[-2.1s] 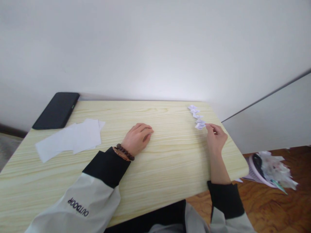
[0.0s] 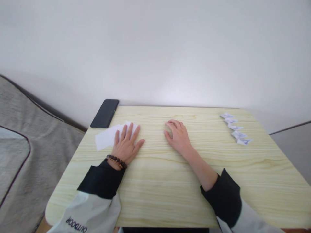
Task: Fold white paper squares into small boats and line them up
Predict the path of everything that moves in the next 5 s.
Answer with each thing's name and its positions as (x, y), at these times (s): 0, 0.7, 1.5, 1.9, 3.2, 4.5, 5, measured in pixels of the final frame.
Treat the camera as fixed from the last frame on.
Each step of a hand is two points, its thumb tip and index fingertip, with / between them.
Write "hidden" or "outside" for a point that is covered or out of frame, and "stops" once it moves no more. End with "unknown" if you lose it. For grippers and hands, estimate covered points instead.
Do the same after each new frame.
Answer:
white paper square: (125, 131) (128, 134) (132, 134) (154, 129) (164, 136) (162, 140) (161, 142)
left hand: (142, 140)/(139, 127) (132, 134)/(132, 127) (138, 132)/(137, 125) (157, 131)/(157, 119) (152, 124)/(159, 131) (161, 133)/(159, 133) (161, 133)/(160, 133)
right hand: (166, 132)/(165, 125) (166, 132)/(165, 126) (161, 136)/(160, 127) (168, 133)/(167, 125) (170, 133)/(165, 131) (167, 134)/(166, 139) (166, 134)/(165, 138)

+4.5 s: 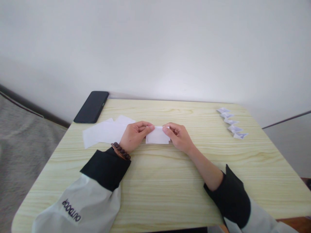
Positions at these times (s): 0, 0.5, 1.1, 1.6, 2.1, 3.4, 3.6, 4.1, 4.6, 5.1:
right hand: (163, 129)/(162, 134) (162, 129)/(161, 133) (164, 127)/(162, 128) (163, 128)/(161, 131) (165, 126)/(164, 132) (163, 127)/(162, 133) (163, 128)/(163, 133) (160, 131)/(163, 133) (159, 132)/(161, 130) (160, 131)/(162, 127)

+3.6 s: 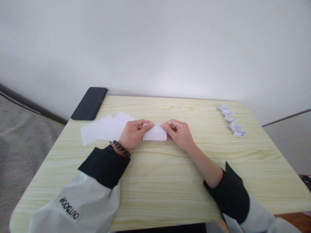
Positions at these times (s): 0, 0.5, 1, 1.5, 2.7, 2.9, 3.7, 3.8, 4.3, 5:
right hand: (162, 126)/(162, 131) (159, 128)/(162, 130) (158, 130)/(160, 127) (159, 129)/(161, 124) (161, 129)/(158, 130) (161, 128)/(157, 130) (162, 128)/(162, 130) (163, 126)/(163, 129) (161, 129)/(161, 132) (164, 126)/(162, 130)

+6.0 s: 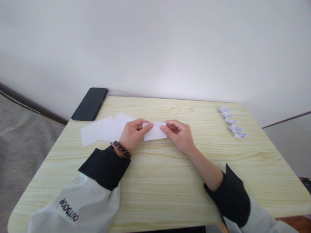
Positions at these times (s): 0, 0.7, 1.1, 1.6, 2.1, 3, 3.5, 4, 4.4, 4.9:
white paper square: (155, 131) (159, 135) (161, 137) (161, 137) (161, 138) (162, 136) (162, 136) (159, 137) stops
left hand: (154, 125)/(152, 127) (159, 140)/(159, 130) (157, 138)/(159, 130) (157, 138)/(159, 130) (157, 138)/(160, 131) (157, 138)/(160, 131) (156, 137)/(159, 131) (159, 139)/(157, 130) (160, 134)/(159, 134) (158, 130)/(158, 135)
right hand: (162, 128)/(161, 126) (165, 129)/(164, 129) (169, 134)/(162, 132) (170, 136)/(160, 133) (170, 136)/(161, 134) (174, 134)/(168, 137) (173, 132)/(168, 136) (167, 135)/(164, 132) (167, 135)/(167, 136) (170, 133)/(169, 136)

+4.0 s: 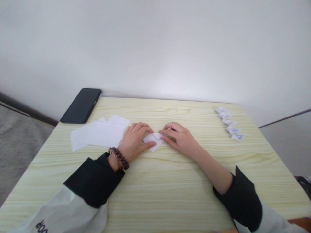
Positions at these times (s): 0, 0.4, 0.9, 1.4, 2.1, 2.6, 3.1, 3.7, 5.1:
white paper square: (154, 140) (154, 143) (155, 142) (161, 143) (159, 134) (158, 129) (158, 129) (158, 130) (158, 132)
left hand: (154, 142)/(152, 133) (155, 137)/(154, 137) (153, 133)/(153, 138) (156, 139)/(156, 136) (153, 137)/(156, 135) (154, 140)/(158, 135) (153, 143)/(158, 139) (153, 143)/(161, 138) (154, 146)/(161, 140)
right hand: (163, 138)/(159, 134) (162, 138)/(163, 138) (165, 136)/(164, 139) (166, 132)/(166, 131) (163, 137)/(159, 135) (164, 137)/(161, 135) (164, 133)/(164, 133) (164, 132)/(167, 133) (164, 134)/(167, 135)

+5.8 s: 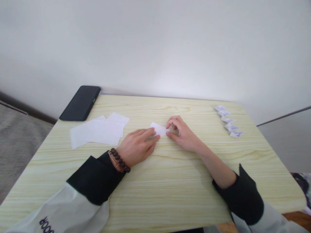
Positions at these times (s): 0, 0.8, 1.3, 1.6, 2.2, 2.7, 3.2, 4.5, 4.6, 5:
left hand: (154, 143)/(160, 138) (154, 142)/(160, 138) (157, 139)/(158, 139) (158, 132)/(158, 132) (158, 134)/(158, 125) (158, 135)/(158, 127) (157, 130)/(153, 117) (160, 133)/(159, 133) (161, 135)/(160, 133) (160, 134)/(158, 133)
right hand: (168, 132)/(167, 129) (164, 135)/(165, 129) (161, 134)/(165, 127) (162, 133)/(164, 124) (162, 132)/(163, 125) (164, 131)/(164, 128) (167, 126)/(167, 128) (164, 132)/(165, 132) (164, 131)/(166, 131) (165, 129)/(166, 130)

